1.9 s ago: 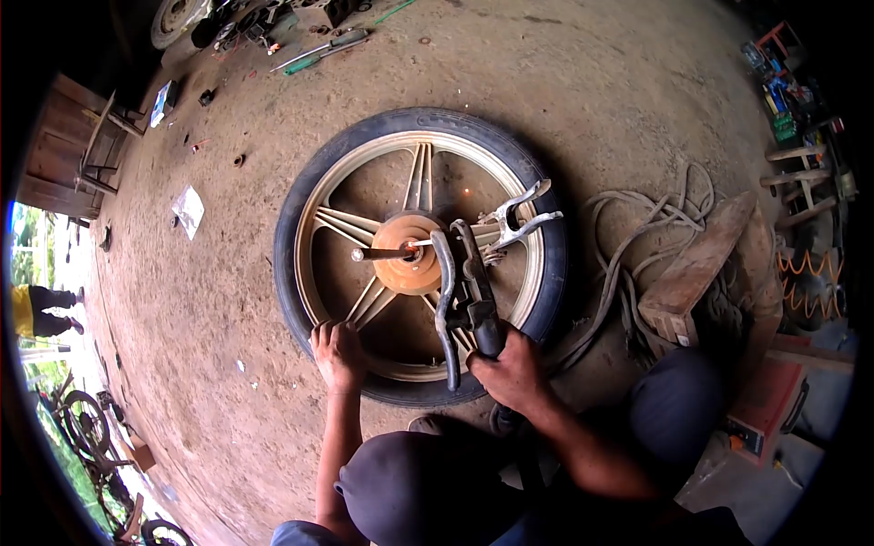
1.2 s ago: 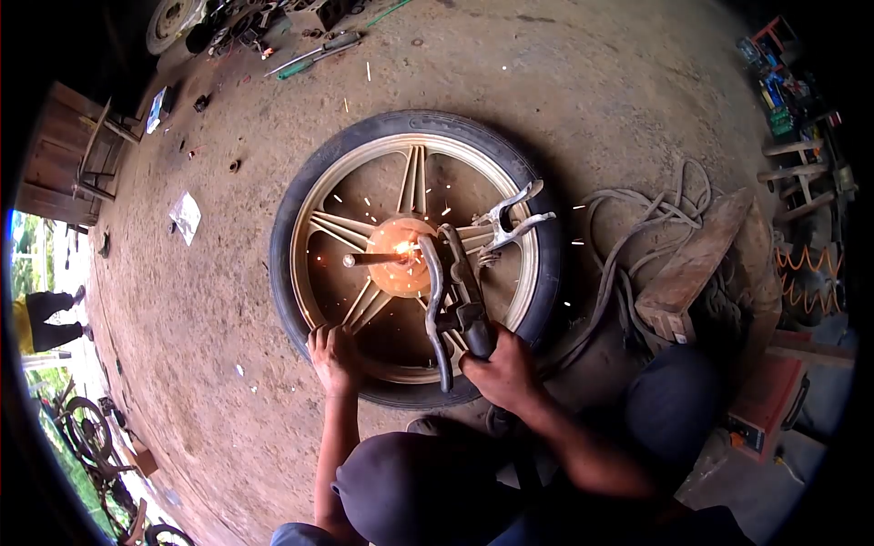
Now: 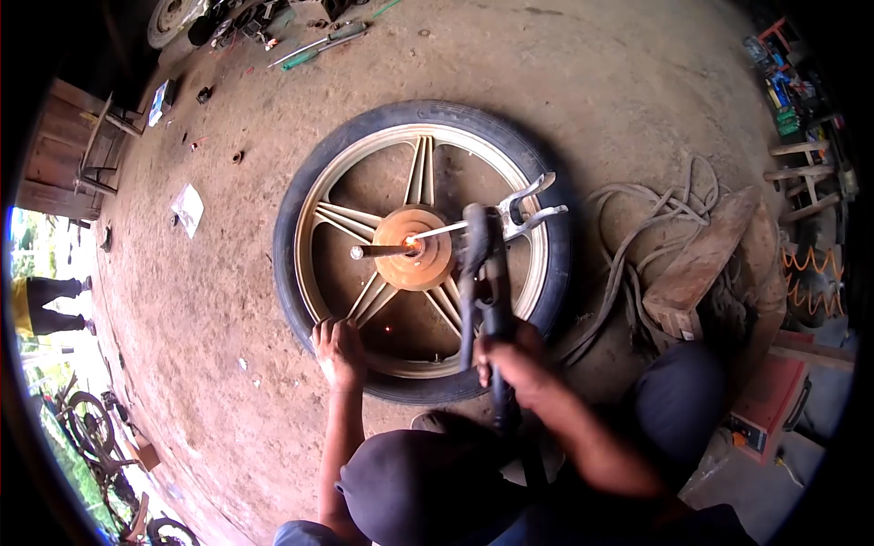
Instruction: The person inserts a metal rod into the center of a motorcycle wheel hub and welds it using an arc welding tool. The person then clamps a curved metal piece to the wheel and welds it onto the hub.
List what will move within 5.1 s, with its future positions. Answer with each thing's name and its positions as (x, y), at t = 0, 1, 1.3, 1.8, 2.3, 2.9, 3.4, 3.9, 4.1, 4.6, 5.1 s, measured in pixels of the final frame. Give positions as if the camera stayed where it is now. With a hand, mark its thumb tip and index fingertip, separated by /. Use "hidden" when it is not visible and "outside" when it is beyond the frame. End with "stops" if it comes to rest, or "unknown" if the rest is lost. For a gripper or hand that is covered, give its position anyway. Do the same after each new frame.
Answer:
black welding electrode holder with electrode: (492, 298) (470, 315) (477, 308) (470, 308) (467, 304) (468, 304) (468, 303) (480, 296) (454, 317) (505, 285) (474, 311)
right hand: (475, 344)/(479, 344) (488, 362)/(494, 332) (489, 359)/(497, 338) (487, 357)/(496, 335) (482, 351)/(494, 329) (482, 353)/(494, 325) (484, 353)/(493, 328) (481, 360)/(487, 353) (488, 347)/(504, 331) (501, 358)/(505, 340) (481, 369)/(486, 342)

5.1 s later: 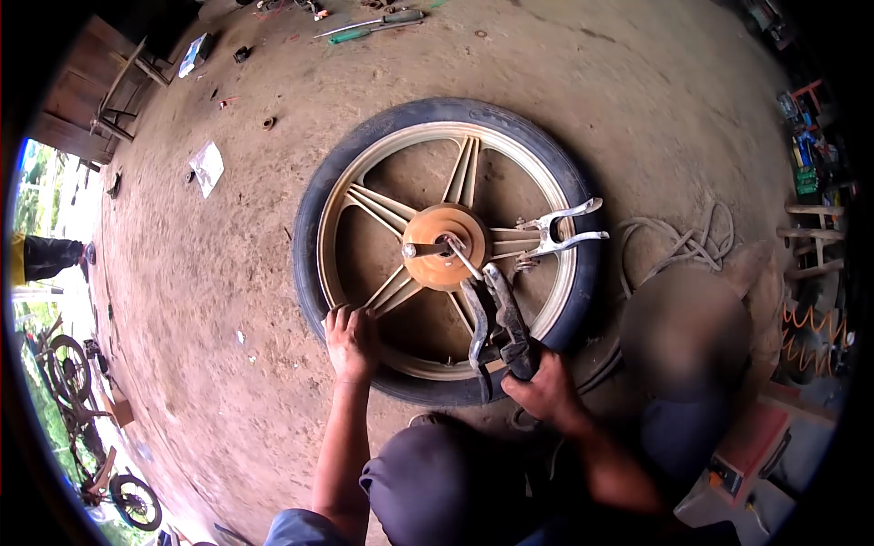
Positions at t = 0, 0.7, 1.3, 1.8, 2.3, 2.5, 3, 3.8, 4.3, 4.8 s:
black welding electrode holder with electrode: (504, 321) (497, 313) (515, 312) (715, 280) (792, 316) (797, 320) (794, 319) (739, 292) (729, 295) (750, 320)
silver ground clamp: (553, 232) (553, 232) (553, 232) (553, 232) (564, 233) (567, 241) (448, 373) (383, 390) (334, 342) (352, 272)
grey ground cable: (513, 289) (513, 289) (513, 289) (513, 289) (527, 369) (537, 378) (549, 442) (491, 414) (474, 381) (501, 348)
left hand: (368, 314)/(364, 312) (369, 315)/(364, 311) (367, 315)/(363, 312) (381, 327)/(377, 322) (591, 243)/(586, 183) (593, 252)/(585, 212) (480, 415)/(425, 315) (369, 410)/(335, 369) (308, 361)/(295, 340) (330, 310)/(312, 277)
right hand: (503, 380)/(510, 352) (497, 370)/(506, 342) (501, 371)/(497, 358) (638, 344)/(646, 332) (764, 338)/(762, 329) (771, 348)/(766, 341) (767, 348)/(762, 336) (699, 330)/(693, 325) (690, 341)/(684, 335) (715, 368)/(703, 349)

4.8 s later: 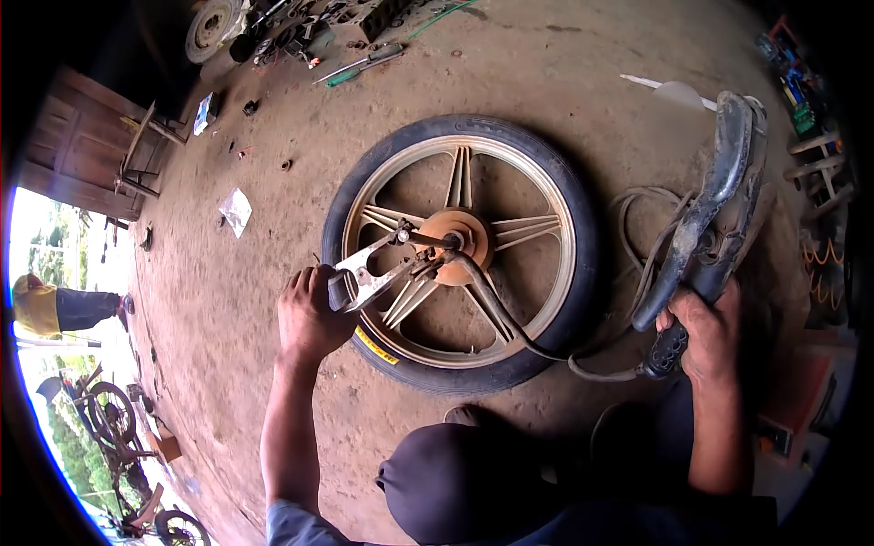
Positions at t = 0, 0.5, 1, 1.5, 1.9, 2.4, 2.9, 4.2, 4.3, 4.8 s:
black welding electrode holder with electrode: (713, 225) (696, 229) (577, 244) (542, 289) (525, 281) (520, 282) (533, 251) (546, 246) (541, 246) (529, 266)
silver ground clamp: (369, 270) (367, 248) (368, 249) (365, 222) stops
grey ground cable: (503, 317) (505, 322) (495, 318) (415, 337) (422, 340) stops
left hand: (352, 302)/(334, 274) (348, 265)/(333, 220) (446, 332)/(432, 304) (425, 352)/(430, 352) (436, 364)/(437, 358) (436, 365)/(439, 360) stops
right hand: (686, 279)/(676, 269) (668, 292)/(665, 282) (614, 302)/(619, 287) (584, 307)/(578, 280) (561, 293)/(557, 269) (562, 293)/(554, 268) (555, 301)/(551, 289) (557, 280)/(557, 283) (555, 284)/(557, 289) (563, 289)/(555, 267)

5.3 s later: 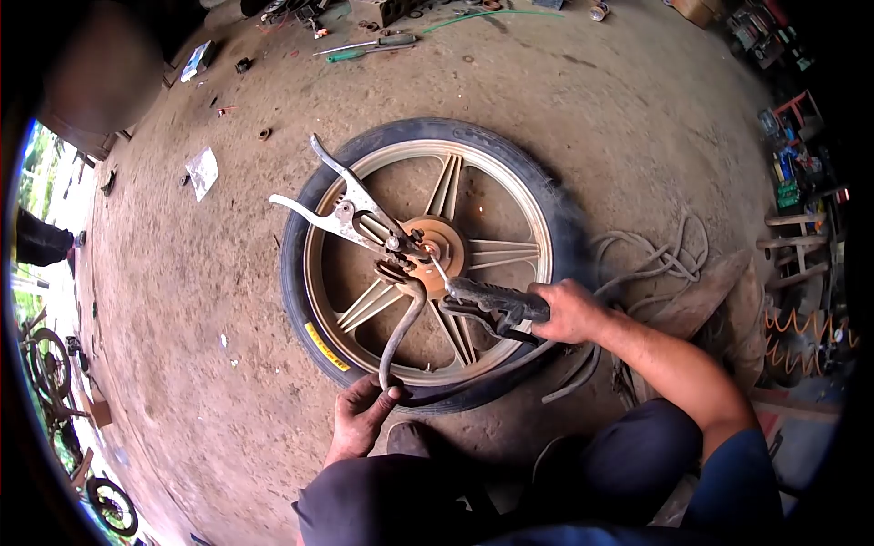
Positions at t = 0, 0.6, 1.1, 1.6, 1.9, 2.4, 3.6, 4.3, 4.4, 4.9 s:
black welding electrode holder with electrode: (497, 303) (524, 277) (500, 316) (514, 293) (505, 299) (501, 298) (539, 259) (503, 301) stops
right hand: (534, 325)/(533, 302) (532, 318)/(524, 313) (547, 316)/(540, 291) (543, 325)/(535, 297) (540, 322)/(534, 297) (533, 323)/(532, 298) (544, 310)/(540, 308) (535, 329)/(532, 301) stops

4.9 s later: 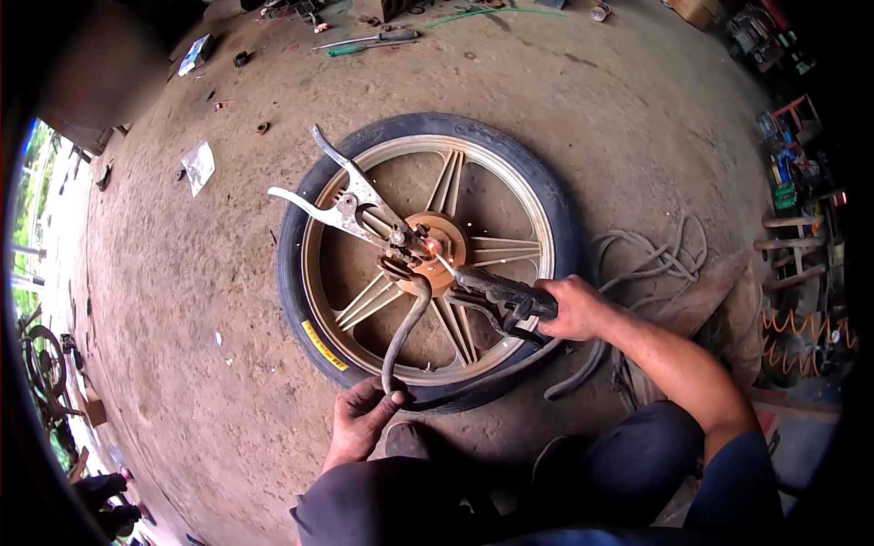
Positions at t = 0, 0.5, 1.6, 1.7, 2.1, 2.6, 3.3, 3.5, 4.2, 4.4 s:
black welding electrode holder with electrode: (503, 295) (512, 281) (510, 284) (508, 282) (507, 283) (507, 280) (517, 274) (513, 283) (508, 289) (507, 290)

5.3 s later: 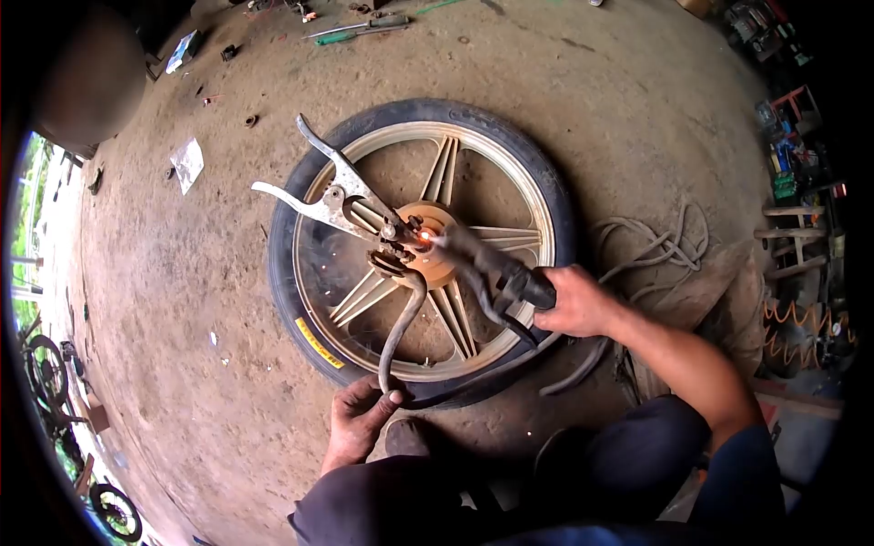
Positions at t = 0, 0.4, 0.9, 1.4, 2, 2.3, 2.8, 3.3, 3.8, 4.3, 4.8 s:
black welding electrode holder with electrode: (498, 273) (532, 255) (516, 272) (502, 277) (500, 277) (528, 262) (517, 262) (507, 269) (502, 268) (504, 268) (508, 264)

